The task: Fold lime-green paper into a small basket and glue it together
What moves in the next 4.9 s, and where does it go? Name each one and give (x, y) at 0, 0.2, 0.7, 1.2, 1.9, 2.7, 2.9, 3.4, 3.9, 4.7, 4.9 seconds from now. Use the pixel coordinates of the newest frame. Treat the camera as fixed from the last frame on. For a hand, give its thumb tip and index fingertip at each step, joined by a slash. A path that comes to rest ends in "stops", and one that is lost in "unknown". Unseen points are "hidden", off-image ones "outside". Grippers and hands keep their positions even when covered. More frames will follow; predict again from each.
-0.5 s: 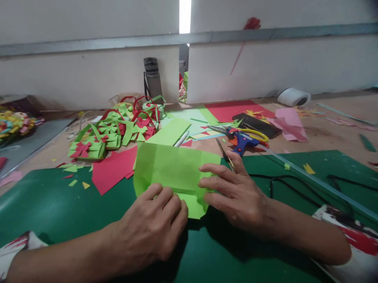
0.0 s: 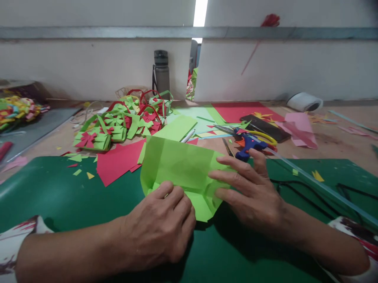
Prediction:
lime-green folded paper basket: (184, 175) (191, 164) (194, 172) (198, 179) (197, 163) (171, 165) (173, 169) (181, 172) (185, 169) (190, 168) (189, 159)
left hand: (189, 218)/(189, 214) (187, 193)/(187, 200) (195, 182)/(193, 178) (196, 207)/(197, 196) (193, 194)/(190, 191) (170, 184)/(175, 188) (186, 192)/(189, 191) (151, 185)/(164, 166) (164, 183)/(172, 169) (175, 190)/(185, 174) (179, 179)/(187, 178)
right hand: (226, 191)/(218, 199) (223, 182)/(221, 170) (225, 190)/(226, 186) (222, 200)/(220, 203) (221, 200)/(218, 203) (208, 191)/(201, 174) (200, 190)/(190, 163) (210, 179)/(198, 160) (210, 177)/(202, 162) (203, 183)/(201, 184) (205, 184)/(198, 172)

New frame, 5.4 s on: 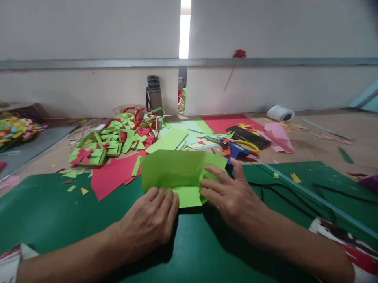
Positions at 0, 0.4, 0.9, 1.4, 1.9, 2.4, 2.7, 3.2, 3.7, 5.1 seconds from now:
lime-green folded paper basket: (182, 178) (186, 194) (184, 190) (188, 186) (175, 190) (174, 192) (178, 191) (178, 192) (180, 190) (182, 176)
left hand: (171, 210)/(178, 198) (195, 261)/(192, 214) (203, 271)/(200, 222) (201, 279)/(190, 225) (215, 271)/(190, 213) (214, 265)/(191, 212) (213, 268)/(194, 216) (220, 258)/(198, 211) (207, 234)/(197, 216) (199, 213)/(194, 206)
right hand: (208, 192)/(201, 196) (209, 213)/(200, 213) (197, 253)/(178, 227) (180, 233)/(174, 213) (192, 178)/(190, 172) (195, 176)/(196, 185) (205, 179)/(208, 189) (210, 181)/(210, 189) (210, 178)/(208, 176) (211, 190)/(203, 195)

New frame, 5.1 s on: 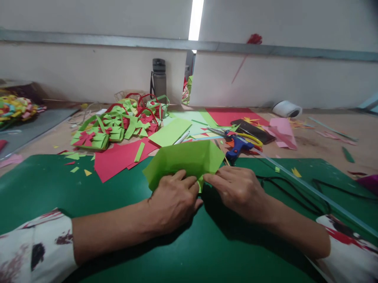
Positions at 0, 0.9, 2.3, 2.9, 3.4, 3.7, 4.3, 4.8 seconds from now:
lime-green folded paper basket: (186, 164) (194, 187) (184, 189) (184, 177) (183, 173) (189, 168) (191, 164) (191, 171)
left hand: (201, 199)/(196, 193) (200, 184)/(198, 188) (193, 199)/(189, 199) (173, 180)/(172, 186) (172, 148)/(175, 159) (167, 150)/(175, 152) (172, 166)/(178, 158) (173, 195)/(177, 190)
right hand: (215, 178)/(206, 183) (209, 188)/(206, 175) (203, 175)/(207, 180) (202, 179)/(198, 169) (201, 163)/(204, 172) (207, 161)/(217, 170) (213, 153)/(227, 165) (210, 194)/(206, 192)

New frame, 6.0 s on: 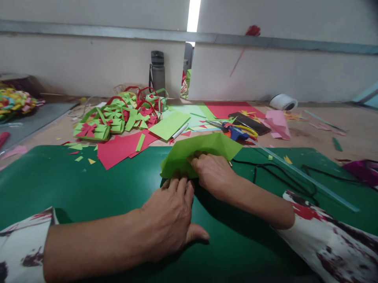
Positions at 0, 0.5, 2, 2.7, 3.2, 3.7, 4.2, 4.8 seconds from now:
lime-green folded paper basket: (194, 153) (193, 148) (197, 148) (197, 148) (190, 157) (194, 159) (193, 160) (191, 164)
left hand: (210, 236)/(192, 183) (211, 238)/(193, 181) (219, 234)/(204, 180) (220, 230)/(205, 180) (223, 229)/(212, 177) (226, 221)/(206, 188) (218, 226)/(202, 185) (198, 222)/(181, 194)
right hand: (196, 168)/(192, 166) (191, 164)/(190, 166) (196, 168)/(192, 168) (193, 166)/(190, 168) (200, 169)/(200, 173) (224, 188)/(216, 191) (219, 190)/(202, 181) (221, 195)/(203, 184)

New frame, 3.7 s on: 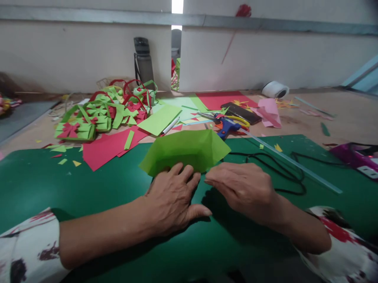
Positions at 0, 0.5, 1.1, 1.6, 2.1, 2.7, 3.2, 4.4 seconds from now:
lime-green folded paper basket: (184, 153) (184, 155) (183, 159) (185, 160) (188, 155) (188, 156) (184, 152) (187, 173)
left hand: (217, 214)/(199, 182) (209, 219)/(194, 179) (190, 216)/(174, 190) (175, 210)/(159, 187) (189, 222)/(181, 188) (185, 215)/(179, 195) (186, 217)/(180, 191) (181, 228)/(176, 195)
right hand: (214, 181)/(206, 185) (211, 183)/(194, 175) (213, 187)/(196, 177) (213, 185)/(197, 178) (210, 183)/(197, 178) (194, 179)/(192, 182) (194, 160)/(188, 155) (203, 197)/(195, 198)

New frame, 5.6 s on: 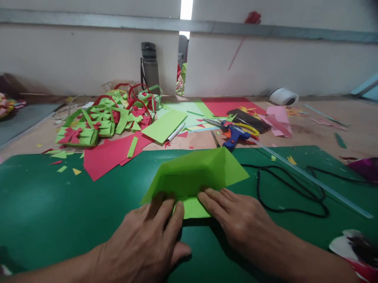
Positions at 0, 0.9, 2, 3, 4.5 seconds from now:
lime-green folded paper basket: (192, 182) (190, 189) (183, 190) (185, 188) (185, 177)
left hand: (188, 245)/(184, 211) (162, 223)/(173, 210) (172, 250)/(159, 243) (156, 225)/(170, 209) (160, 217)/(165, 213)
right hand: (217, 208)/(199, 199) (222, 204)/(206, 206) (190, 226)/(177, 217) (196, 225)/(180, 209) (177, 201)/(166, 195)

